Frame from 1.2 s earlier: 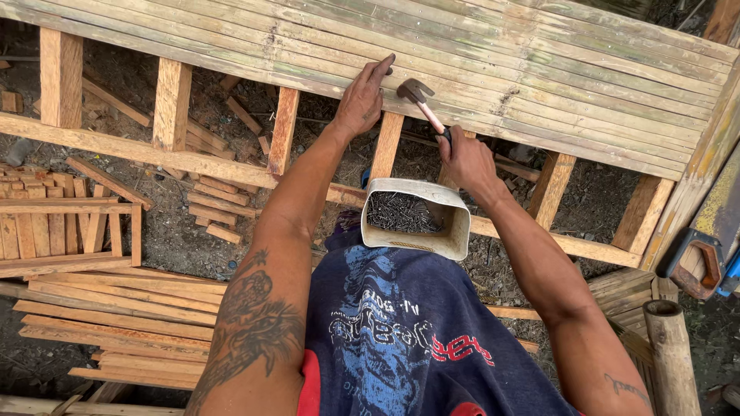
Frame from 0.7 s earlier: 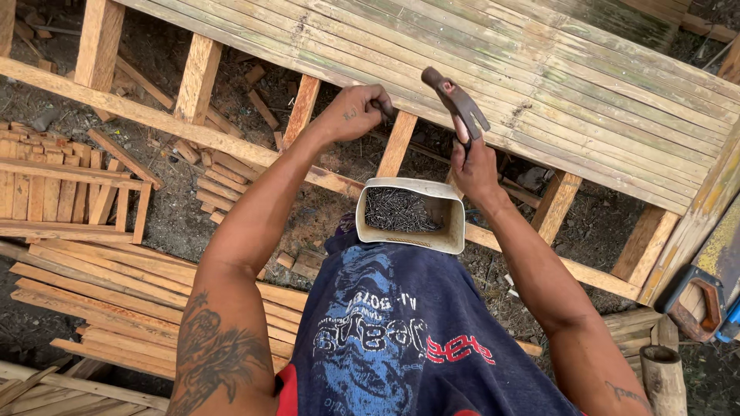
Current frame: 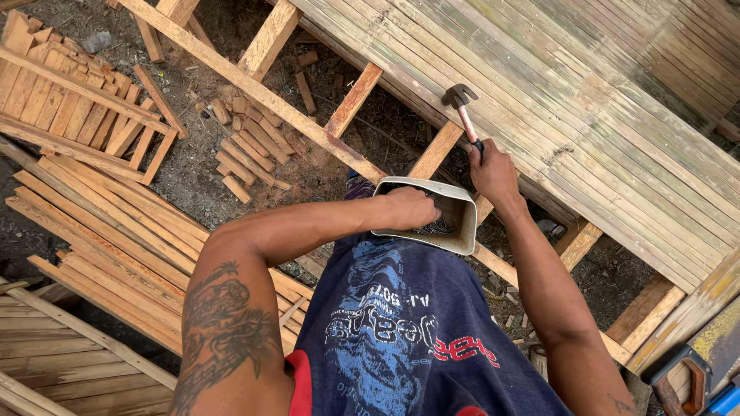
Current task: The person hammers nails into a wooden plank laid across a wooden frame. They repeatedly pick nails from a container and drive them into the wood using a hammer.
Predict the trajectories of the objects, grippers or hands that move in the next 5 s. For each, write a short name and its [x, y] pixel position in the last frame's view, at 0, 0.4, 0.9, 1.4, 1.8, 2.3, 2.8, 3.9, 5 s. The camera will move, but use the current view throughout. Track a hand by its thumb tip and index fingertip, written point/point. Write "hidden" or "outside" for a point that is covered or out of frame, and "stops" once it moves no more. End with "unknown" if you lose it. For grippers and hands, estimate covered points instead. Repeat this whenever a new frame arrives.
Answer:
claw hammer with black grip: [467, 122] [444, 95] [413, 64] [412, 54] [408, 35] [404, 69] [410, 62] [349, 30] outside
small dark nail: hidden [396, 93] [397, 71] hidden hidden hidden hidden hidden hidden
left hand: [427, 222]/[423, 223] [396, 94]/[399, 87] [396, 78]/[394, 73] [378, 86]/[375, 64] [360, 101]/[366, 67] [357, 94]/[373, 58] [386, 181]/[390, 182] [378, 148]/[382, 142] [316, 30]/[315, 28]
right hand: [469, 148]/[481, 152] [454, 134]/[466, 138] [435, 113]/[444, 113] [438, 107]/[446, 106] [430, 94]/[435, 93] [431, 107]/[441, 106] [439, 105]/[445, 106] [394, 74]/[410, 82] [347, 39]/[356, 49]

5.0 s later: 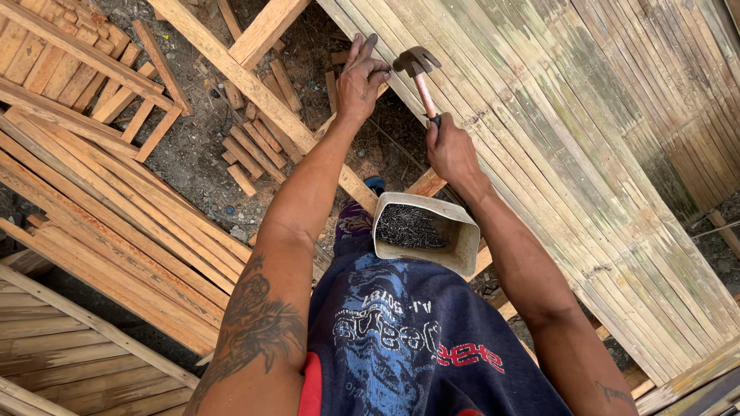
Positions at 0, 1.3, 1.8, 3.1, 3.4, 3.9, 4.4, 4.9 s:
claw hammer with black grip: [427, 98] [458, 104] [477, 128] [517, 221] stops
hand saw with wooden handle: outside outside outside outside [626, 394] [625, 341] [502, 203] [453, 23]
left hand: [386, 77]/[387, 74] [382, 44]/[352, 53] [386, 104]/[383, 93] outside/[586, 406] outside/[578, 409] [560, 384]/[557, 370] [470, 301]/[475, 289] [330, 186]/[334, 173]
right hand: [433, 121]/[436, 131] [453, 136]/[460, 145] [471, 143]/[474, 153] outside outside [609, 410]/[612, 414] [501, 320]/[515, 319] [437, 131]/[458, 122]

